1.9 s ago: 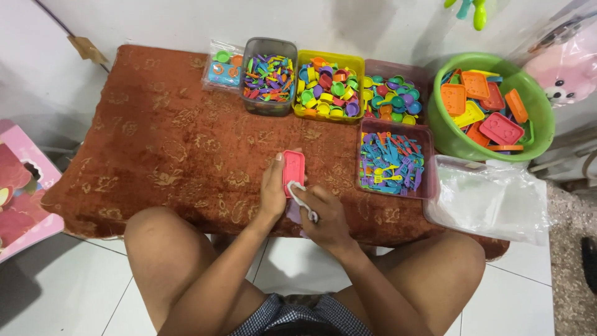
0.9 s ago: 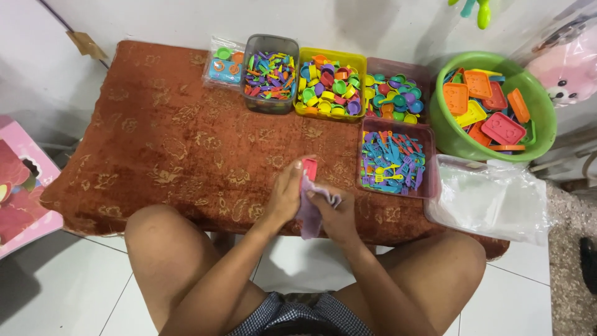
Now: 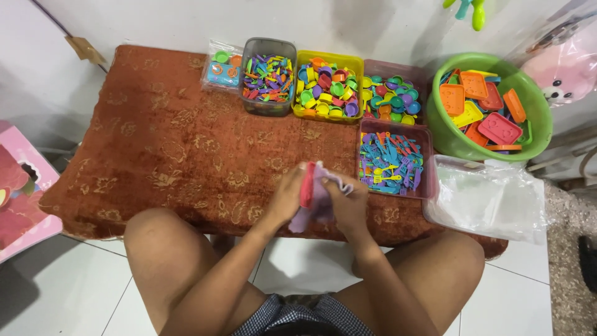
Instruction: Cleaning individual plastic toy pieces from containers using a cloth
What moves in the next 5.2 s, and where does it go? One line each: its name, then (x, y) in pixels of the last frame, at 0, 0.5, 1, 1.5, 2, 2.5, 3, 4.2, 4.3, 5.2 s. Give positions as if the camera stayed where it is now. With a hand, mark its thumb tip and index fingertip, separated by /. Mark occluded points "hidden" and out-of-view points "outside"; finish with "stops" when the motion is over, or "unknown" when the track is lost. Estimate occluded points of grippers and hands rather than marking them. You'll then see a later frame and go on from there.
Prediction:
pink toy stove: (307, 185) (308, 186) (308, 187) (305, 187) (310, 187) (306, 187) (309, 185) (300, 173) (297, 174) (295, 175)
purple and white cloth: (317, 196) (315, 197) (321, 190) (317, 190) (323, 187) (320, 189) (315, 205) (309, 194) (307, 196) (304, 199)
left hand: (303, 168)/(318, 170) (306, 173)/(320, 171) (307, 170)/(323, 168) (303, 167)/(320, 167) (306, 171)/(322, 170) (302, 169)/(320, 166) (307, 175)/(319, 165) (291, 161)/(310, 163) (287, 159)/(306, 161) (286, 159)/(308, 172)
right hand: (323, 182)/(321, 178) (316, 189)/(309, 182) (318, 189)/(312, 174) (314, 192)/(305, 175) (322, 188)/(313, 174) (320, 192)/(311, 178) (321, 188)/(321, 189) (308, 199)/(300, 188) stops

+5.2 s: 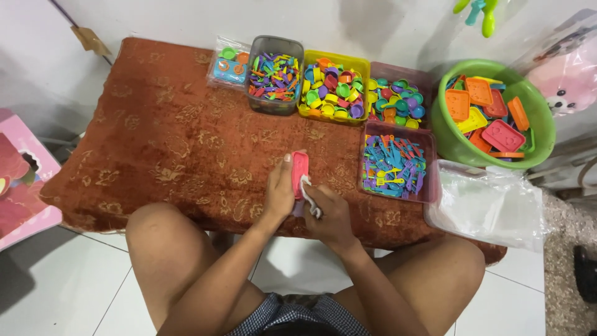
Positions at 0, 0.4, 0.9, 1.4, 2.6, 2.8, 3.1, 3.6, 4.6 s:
pink toy stove: (299, 173) (295, 172) (299, 184) (296, 187) (302, 169) (299, 172) (301, 174) (299, 176) (296, 178)
left hand: (290, 156)/(312, 170) (283, 153)/(306, 160) (298, 161)/(305, 186) (299, 157)/(301, 183) (301, 153)/(304, 181) (292, 146)/(304, 187) (295, 157)/(311, 176) (297, 155)/(307, 168) (298, 153)/(305, 182)
right hand: (309, 198)/(300, 185) (320, 193)/(312, 186) (316, 194)/(307, 185) (314, 193)/(307, 182) (309, 196)/(302, 189) (307, 194)/(305, 189) (297, 202)/(295, 199) (310, 199)/(300, 194) (307, 204)/(293, 191)

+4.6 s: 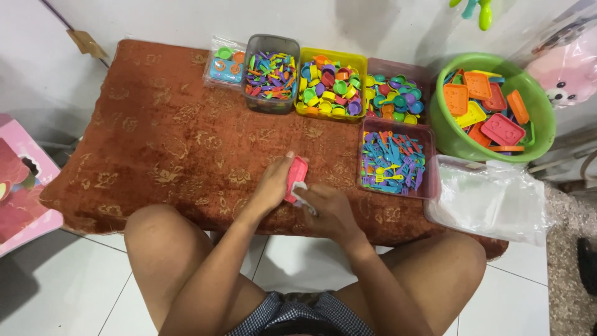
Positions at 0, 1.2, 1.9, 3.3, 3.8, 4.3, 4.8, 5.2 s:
pink toy stove: (296, 177) (297, 189) (292, 176) (308, 161) (308, 174) (302, 166) stops
purple and white cloth: (302, 196) (310, 189) (300, 202) (346, 175) (321, 174) (312, 187) (307, 189) (329, 180)
left hand: (297, 152)/(304, 181) (300, 163)/(303, 192) (288, 153)/(300, 179) (299, 153)/(294, 159) (304, 164)/(306, 170) (292, 165)/(295, 164) (295, 167)/(291, 140) (306, 172)/(292, 141)
right hand: (306, 203)/(293, 190) (312, 192)/(302, 183) (303, 204)/(290, 200) (341, 164)/(339, 158) (322, 183)/(307, 164) (315, 191)/(300, 178) (311, 194)/(296, 179) (346, 168)/(341, 162)

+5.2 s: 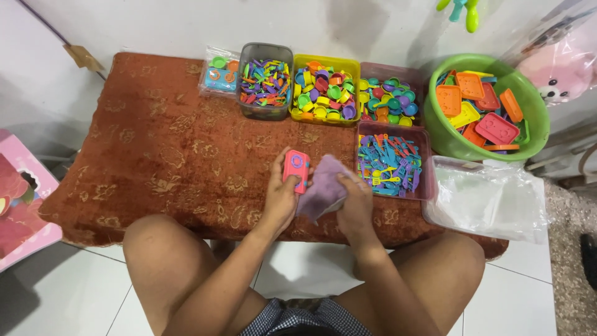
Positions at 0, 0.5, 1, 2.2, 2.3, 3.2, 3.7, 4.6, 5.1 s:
pink toy stove: (296, 171) (297, 176) (299, 182) (285, 162) (291, 164) (300, 166) stops
purple and white cloth: (324, 187) (312, 178) (313, 177) (314, 183) (331, 187) (313, 202) (319, 206) (316, 166) (323, 168)
yellow toy pan: hidden hidden hidden hidden hidden hidden hidden (328, 145) (329, 159)
left hand: (300, 179)/(287, 149) (309, 188)/(307, 154) (303, 183)/(308, 157) (274, 156)/(269, 141) (282, 159)/(275, 144) (308, 168)/(298, 140) (248, 157)/(243, 134) (320, 158)/(320, 135) (317, 163)/(328, 150)
right hand: (340, 174)/(335, 168) (311, 184)/(306, 163) (316, 184)/(309, 162) (333, 191)/(320, 169) (352, 182)/(342, 162) (392, 125)/(392, 122) (368, 97)/(379, 96) (344, 154)/(341, 152) (337, 164)/(335, 163)

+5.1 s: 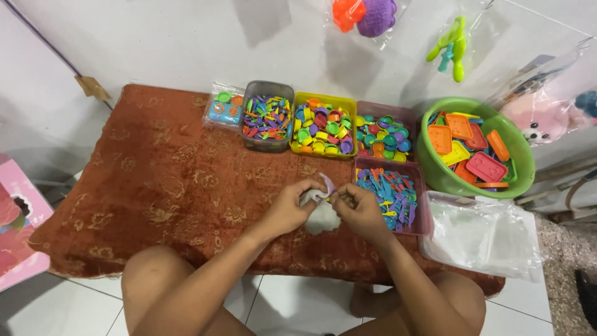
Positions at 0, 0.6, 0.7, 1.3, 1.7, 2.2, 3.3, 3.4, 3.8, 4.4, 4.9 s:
purple and white cloth: (322, 207) (319, 216) (320, 217) (319, 221) (315, 204) (315, 217) (317, 210) (319, 210) (315, 224) (318, 219) (318, 204)
left hand: (316, 202)/(326, 190) (312, 197)/(324, 190) (310, 200)/(328, 190) (313, 208)/(325, 202) (314, 195)/(318, 183) (312, 202)/(324, 194) (315, 202)/(324, 189) (317, 204)/(324, 192) (316, 207)/(322, 199) (309, 200)/(315, 187) (308, 200)/(317, 187)

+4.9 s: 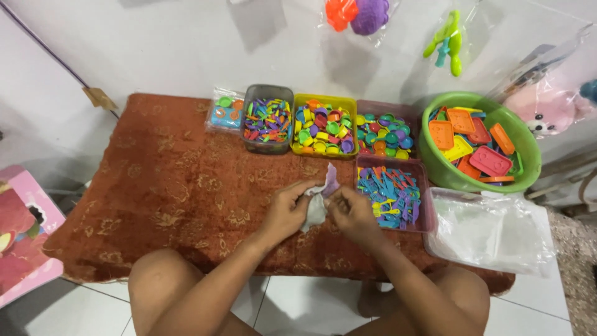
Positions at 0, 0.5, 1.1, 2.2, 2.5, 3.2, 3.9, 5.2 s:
purple and white cloth: (317, 203) (311, 229) (317, 198) (317, 216) (317, 212) (316, 207) (309, 209) (312, 211)
yellow toy pan: hidden hidden (313, 187) (323, 184) (326, 187) (326, 187) (321, 188) hidden
left hand: (307, 198)/(316, 185) (314, 215)/(324, 208) (314, 192)/(315, 180) (319, 196)/(319, 195) (318, 203)/(318, 203) (313, 193)/(323, 192) (301, 188)/(312, 188) (307, 202)/(315, 193)
right hand: (329, 205)/(330, 205) (324, 203)/(330, 203) (321, 207)/(321, 208) (328, 196)/(329, 198) (328, 195)/(330, 196) (331, 192)/(332, 194) (330, 197)/(329, 194) (323, 206)/(323, 205)

